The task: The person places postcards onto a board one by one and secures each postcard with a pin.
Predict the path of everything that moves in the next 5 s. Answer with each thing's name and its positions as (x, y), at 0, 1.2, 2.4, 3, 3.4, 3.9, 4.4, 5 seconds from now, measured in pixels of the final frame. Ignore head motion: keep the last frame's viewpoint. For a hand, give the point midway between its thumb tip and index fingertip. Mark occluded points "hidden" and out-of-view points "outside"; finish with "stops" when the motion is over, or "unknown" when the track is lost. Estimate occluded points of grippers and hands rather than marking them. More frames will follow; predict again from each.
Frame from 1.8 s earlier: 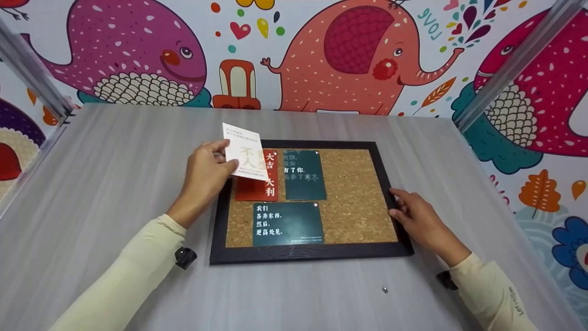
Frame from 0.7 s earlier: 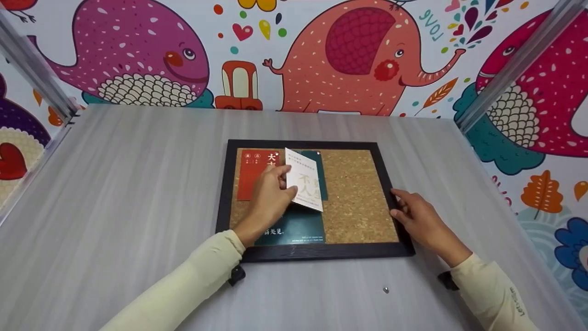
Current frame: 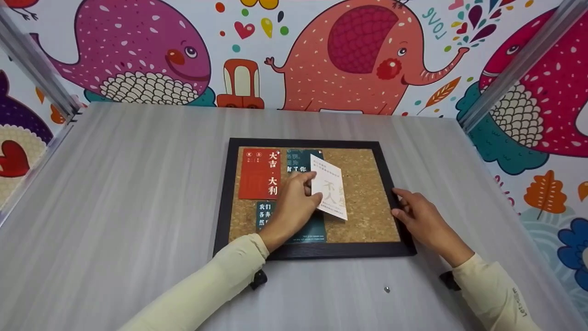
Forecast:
white postcard with gold characters: (329, 188) (353, 200) (352, 205) stops
left hand: (317, 189) (341, 212) (340, 221) stops
right hand: (392, 205) (393, 205) (393, 205) (392, 205) (399, 203) (393, 225) (389, 244) (384, 287)

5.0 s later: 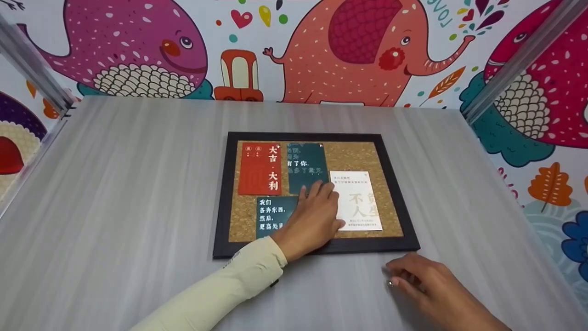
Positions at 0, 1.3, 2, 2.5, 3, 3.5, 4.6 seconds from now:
small silver pin: (390, 283) (397, 258) (394, 233) (385, 217) (383, 205) (377, 195) (366, 176)
right hand: (386, 283) (395, 267) (391, 239) (386, 224) (384, 210) (380, 197) (367, 180)

